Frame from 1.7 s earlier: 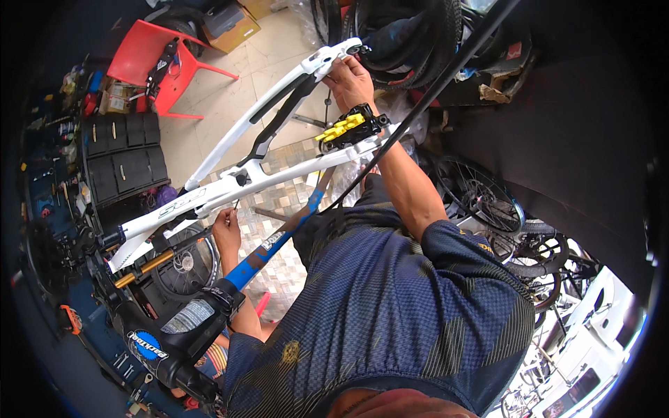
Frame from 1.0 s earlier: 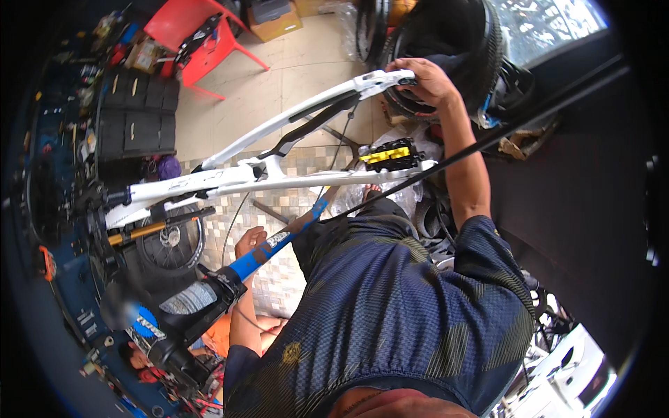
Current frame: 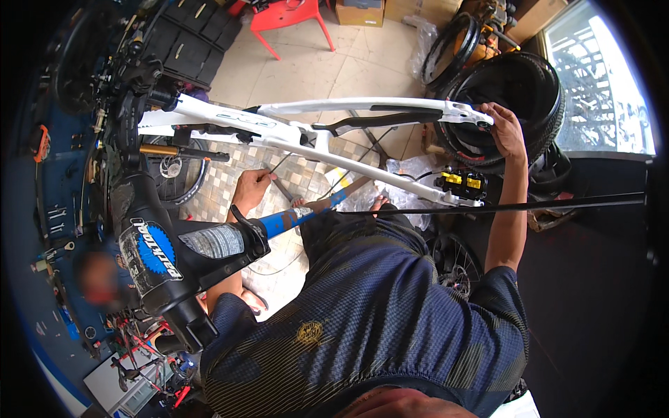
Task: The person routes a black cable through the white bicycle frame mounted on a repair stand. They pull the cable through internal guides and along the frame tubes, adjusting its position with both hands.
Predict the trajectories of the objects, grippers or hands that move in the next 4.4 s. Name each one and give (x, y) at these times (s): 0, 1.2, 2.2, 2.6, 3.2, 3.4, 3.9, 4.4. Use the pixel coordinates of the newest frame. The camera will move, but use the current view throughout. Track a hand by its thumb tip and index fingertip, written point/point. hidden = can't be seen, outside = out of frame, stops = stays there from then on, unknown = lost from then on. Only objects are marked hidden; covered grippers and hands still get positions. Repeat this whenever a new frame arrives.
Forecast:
black cable housing: (280, 163) (289, 164) (328, 188) (245, 211) (214, 226) (194, 259) (202, 255) (211, 204)
left hand: (269, 175)/(273, 175) (286, 173)/(290, 179) (291, 206)/(294, 210) (227, 249)/(225, 258) (190, 259)/(191, 253) (176, 261)/(174, 257) (143, 219)/(138, 221) (144, 246)/(142, 243)
right hand: (486, 104)/(479, 109) (515, 104)/(502, 101) (537, 116)/(522, 110) (415, 230)/(422, 231) (193, 268)/(183, 255) (212, 264)/(217, 260) (286, 283)/(292, 280) (289, 184)/(300, 181)

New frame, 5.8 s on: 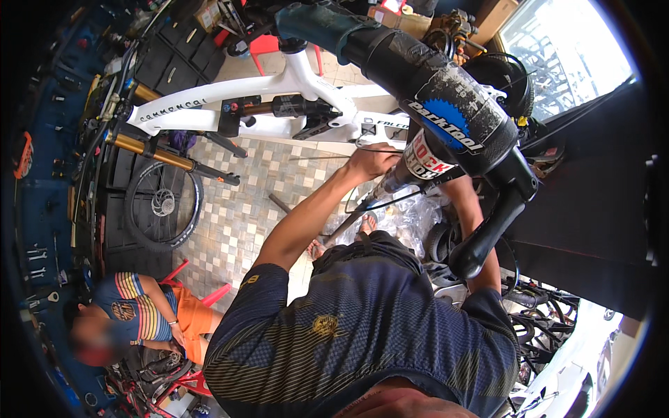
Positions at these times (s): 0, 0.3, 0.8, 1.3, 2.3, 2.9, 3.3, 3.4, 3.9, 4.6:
black cable housing: (382, 152) (399, 135) (391, 125) (385, 107) (390, 138) (381, 125) (387, 113) (385, 111) (392, 109) (406, 132)
left hand: (394, 159)/(396, 154) (379, 160)/(385, 147) (398, 160)/(404, 142) (390, 161)/(392, 152) (382, 132)/(379, 136) (382, 137)/(383, 132) (382, 144)/(381, 144) (382, 141)/(380, 143) (389, 146)/(389, 143) (384, 135)/(380, 137)
right hand: (432, 165)/(431, 152) (507, 188)/(511, 184) (489, 177)/(491, 168) (432, 143)/(433, 141) (443, 163)/(440, 156) (414, 150)/(410, 141) (406, 150)/(395, 140) (431, 151)/(409, 147) (405, 138)/(398, 140) (429, 157)/(421, 143)

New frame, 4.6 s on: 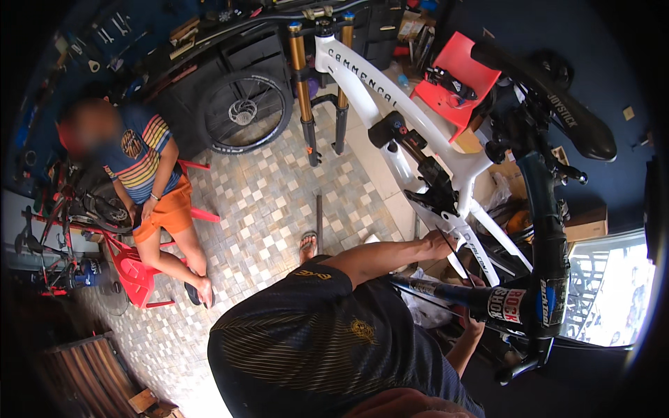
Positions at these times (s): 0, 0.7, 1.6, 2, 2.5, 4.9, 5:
black cable housing: (456, 254) hidden (399, 249) stops
left hand: (453, 247)/(448, 245) (311, 208)/(313, 203) (346, 257)/(363, 248) (419, 261)/(420, 254) (423, 253)/(422, 244) (301, 203)/(307, 234) (296, 194)/(308, 228)
right hand: (471, 291)/(473, 277) (458, 251)/(459, 247) (307, 344)/(308, 341) (294, 326)/(296, 325) (289, 316)/(287, 316) (296, 216)/(308, 224) (291, 206)/(305, 212)

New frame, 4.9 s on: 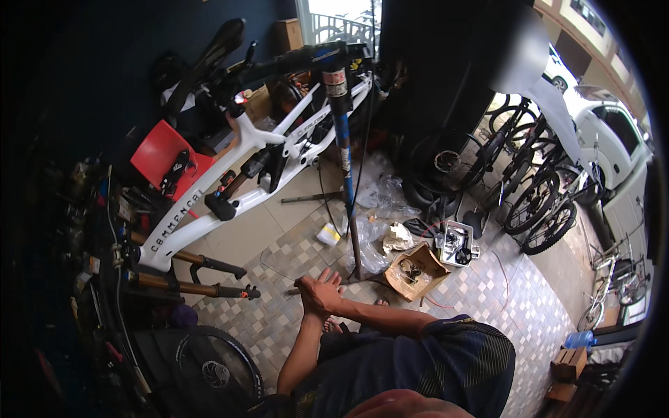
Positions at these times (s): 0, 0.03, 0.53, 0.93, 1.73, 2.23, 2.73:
thin metal wire: hidden hidden (278, 307) (275, 264) (226, 303) (212, 304) (199, 310)
left hand: (291, 285)/(320, 277) (284, 289)/(313, 275) (266, 311)/(255, 303) (266, 296)/(273, 297) (236, 329)/(241, 327) (221, 325)/(223, 321) (206, 323)/(204, 320)
right hand: (304, 285)/(309, 274) (296, 291)/(299, 280) (295, 293)/(293, 292) (289, 227)/(286, 225) (309, 140)/(312, 139) (321, 121)/(321, 125) (313, 121)/(314, 123)

